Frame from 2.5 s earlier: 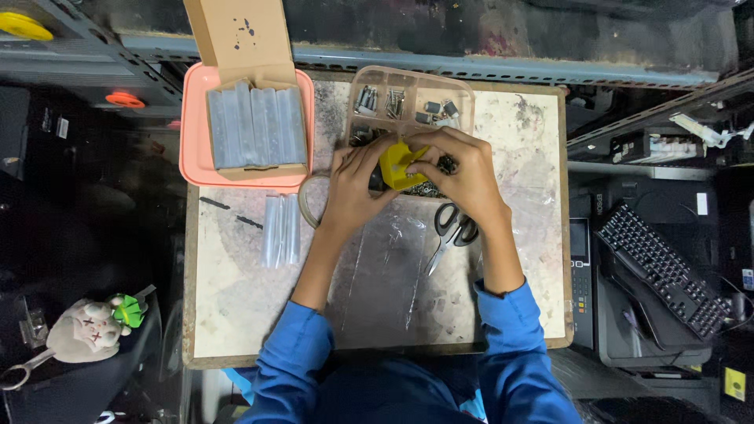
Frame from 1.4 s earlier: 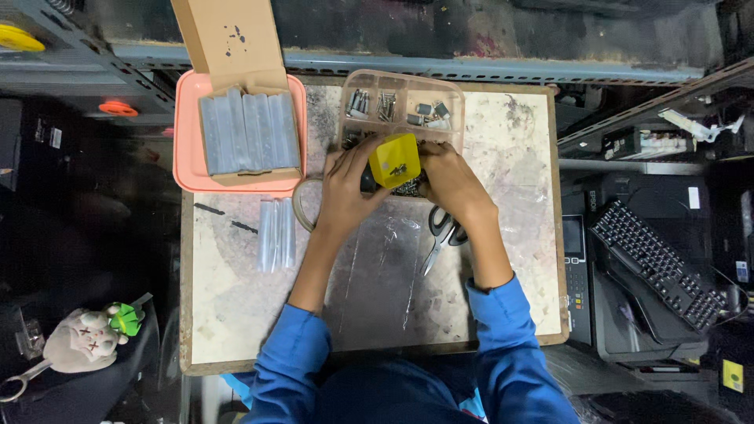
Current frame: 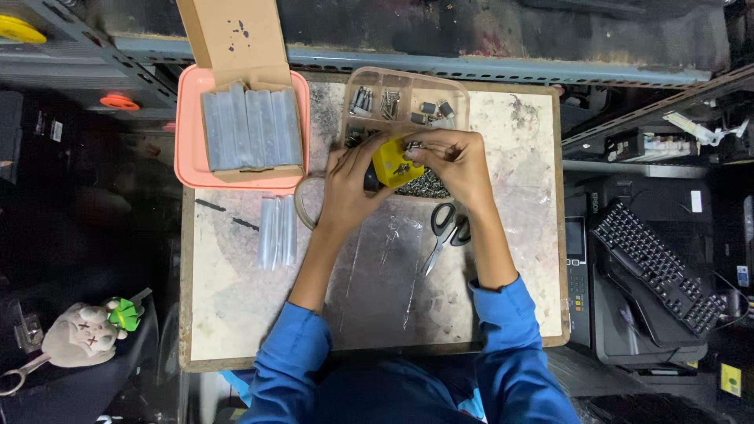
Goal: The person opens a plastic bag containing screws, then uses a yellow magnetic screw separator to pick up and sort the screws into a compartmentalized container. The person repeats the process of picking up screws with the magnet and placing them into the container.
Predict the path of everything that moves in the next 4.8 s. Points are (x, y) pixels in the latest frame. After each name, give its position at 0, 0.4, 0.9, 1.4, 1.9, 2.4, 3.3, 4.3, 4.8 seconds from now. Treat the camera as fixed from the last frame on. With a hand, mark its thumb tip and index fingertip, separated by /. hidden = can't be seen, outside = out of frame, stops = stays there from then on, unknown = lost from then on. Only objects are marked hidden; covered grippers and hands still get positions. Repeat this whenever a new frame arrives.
handful of small metal screws: (413, 148) (411, 149) (414, 147) (413, 154) (403, 165) stops
right hand: (406, 152)/(407, 134) (407, 152)/(402, 135) (413, 147)/(406, 128) (419, 155)/(410, 153) (416, 151)/(408, 152) (414, 157)/(408, 152) (414, 150)/(402, 145) (409, 154)/(400, 149) (409, 157)/(410, 152)

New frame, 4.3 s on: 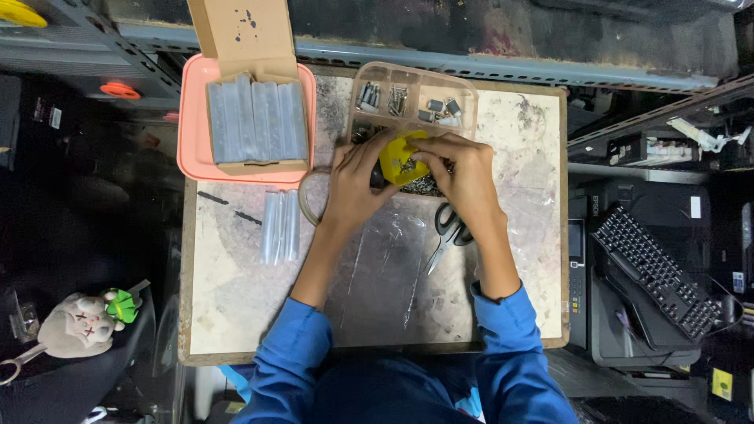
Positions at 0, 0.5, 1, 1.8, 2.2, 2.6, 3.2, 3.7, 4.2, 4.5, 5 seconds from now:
right hand: (417, 151)/(408, 145) (417, 154)/(418, 149) (408, 148)/(414, 141) (409, 136)/(419, 135) (412, 134)/(420, 135) (418, 133)/(423, 137) (412, 147)/(419, 140) (411, 154)/(412, 148) (410, 150)/(417, 145) (405, 160)/(420, 152) (408, 154)/(403, 142)

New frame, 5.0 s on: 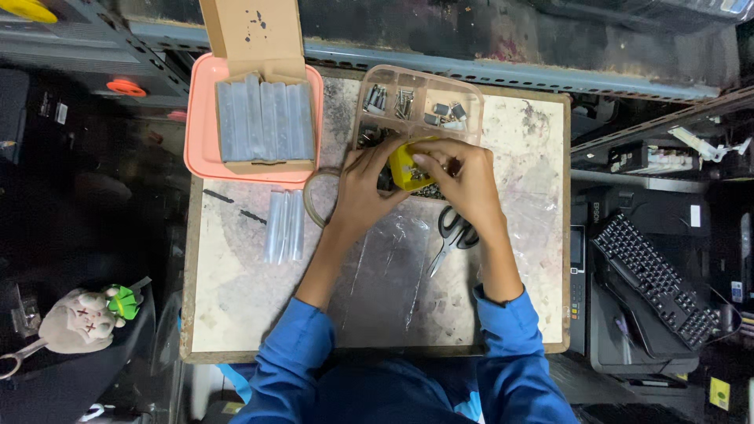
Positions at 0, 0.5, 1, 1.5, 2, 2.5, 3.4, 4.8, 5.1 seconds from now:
right hand: (414, 157)/(409, 145) (428, 160)/(414, 153) (432, 156)/(414, 148) (445, 182)/(437, 159) (444, 179)/(435, 178) (430, 150)/(437, 134) (414, 155)/(411, 147) (417, 159)/(417, 139) (413, 163)/(412, 157)

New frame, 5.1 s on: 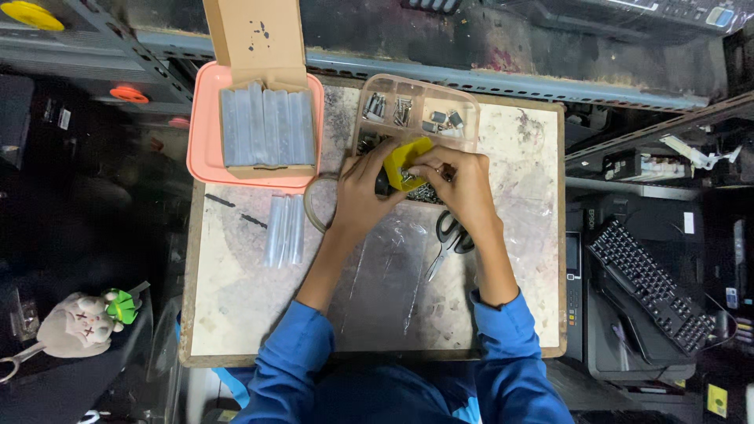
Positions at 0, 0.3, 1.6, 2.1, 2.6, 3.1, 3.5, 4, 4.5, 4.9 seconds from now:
yellow plastic cup: (406, 165) (407, 164) (408, 164) (410, 165) (410, 162) (425, 187) (450, 226) (477, 199) (478, 200) (459, 209)
clear plastic bag: (382, 280) (382, 280) (382, 280) (382, 280) (382, 280) (382, 280) (382, 280) (386, 270) (396, 287) (342, 302)
handful of small metal screws: (409, 175) (408, 175) (409, 175) (411, 171) (414, 173) (428, 201) (447, 239) (473, 211) (473, 212) (457, 221)
left hand: (409, 184)/(396, 142) (409, 184)/(396, 142) (411, 183)/(395, 143) (411, 186)/(397, 144) (419, 187)/(394, 139) (425, 221)/(407, 159) (451, 272)/(445, 208) (394, 261)/(402, 228) (376, 286)/(372, 254) (349, 342)/(354, 310)
right hand: (411, 168)/(411, 163) (412, 168)/(415, 155) (410, 168)/(428, 163) (431, 146)/(441, 148) (457, 145)/(451, 144) (432, 219)/(469, 142) (472, 212)/(456, 192) (502, 203)/(489, 186) (501, 206)/(489, 188) (483, 213)/(469, 195)

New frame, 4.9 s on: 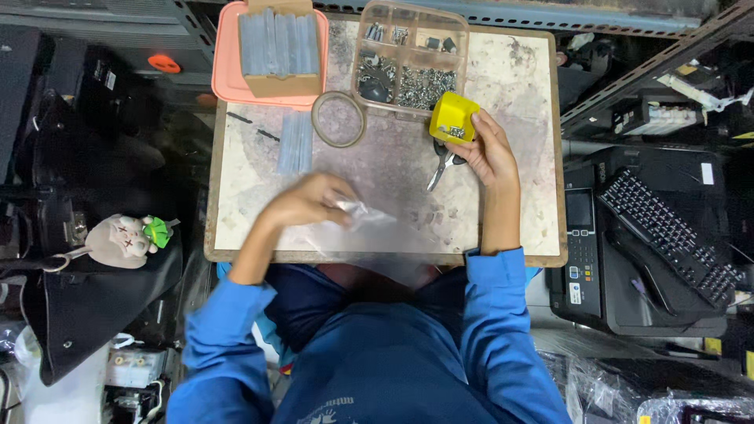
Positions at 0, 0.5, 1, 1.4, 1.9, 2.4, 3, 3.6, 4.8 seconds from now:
yellow plastic cup: (455, 119) (450, 137) (450, 200) (422, 209) (422, 210) (434, 186) (422, 176) (436, 184) (419, 202)
clear plastic bag: (353, 233) (326, 208) (335, 231) (334, 231) (336, 230) stops
handful of small metal screws: (454, 132) (447, 150) (448, 211) (424, 218) (426, 217) (435, 195) (430, 183) (436, 192) (423, 207)
left hand: (355, 225)/(360, 204) (390, 203)/(378, 175) (395, 216)/(396, 180) (391, 198)/(389, 176) (391, 198)/(396, 184) (393, 213)/(391, 185) (391, 210)/(386, 187) (390, 204)/(387, 186) (398, 204)/(398, 191)
right hand: (475, 117)/(463, 107) (468, 137)/(461, 122) (468, 198)/(462, 179) (440, 198)/(427, 189) (436, 198)/(425, 195) (448, 176)/(444, 173) (421, 193)/(414, 196) (441, 207)/(435, 160) (429, 224)/(422, 177)

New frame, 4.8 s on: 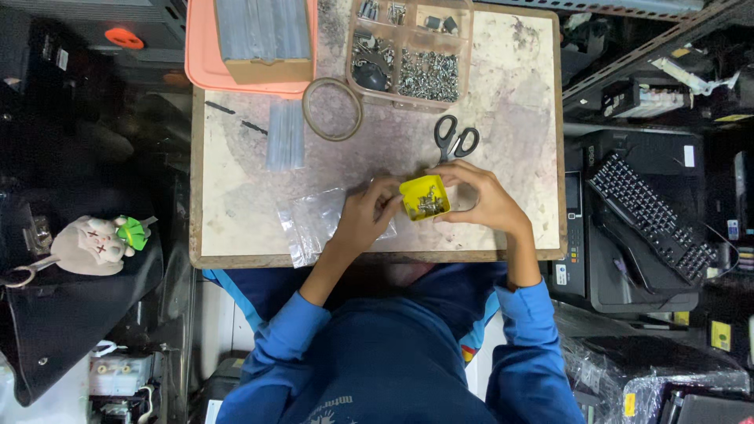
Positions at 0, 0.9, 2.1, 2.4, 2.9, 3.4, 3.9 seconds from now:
clear plastic bag: (336, 223) (337, 220) (340, 203) stops
left hand: (401, 199)/(400, 186) (411, 222)/(394, 177) (402, 185)/(399, 166) (391, 202)/(390, 175) (424, 221)/(419, 170) (414, 188)/(422, 168) (403, 171)/(405, 171)

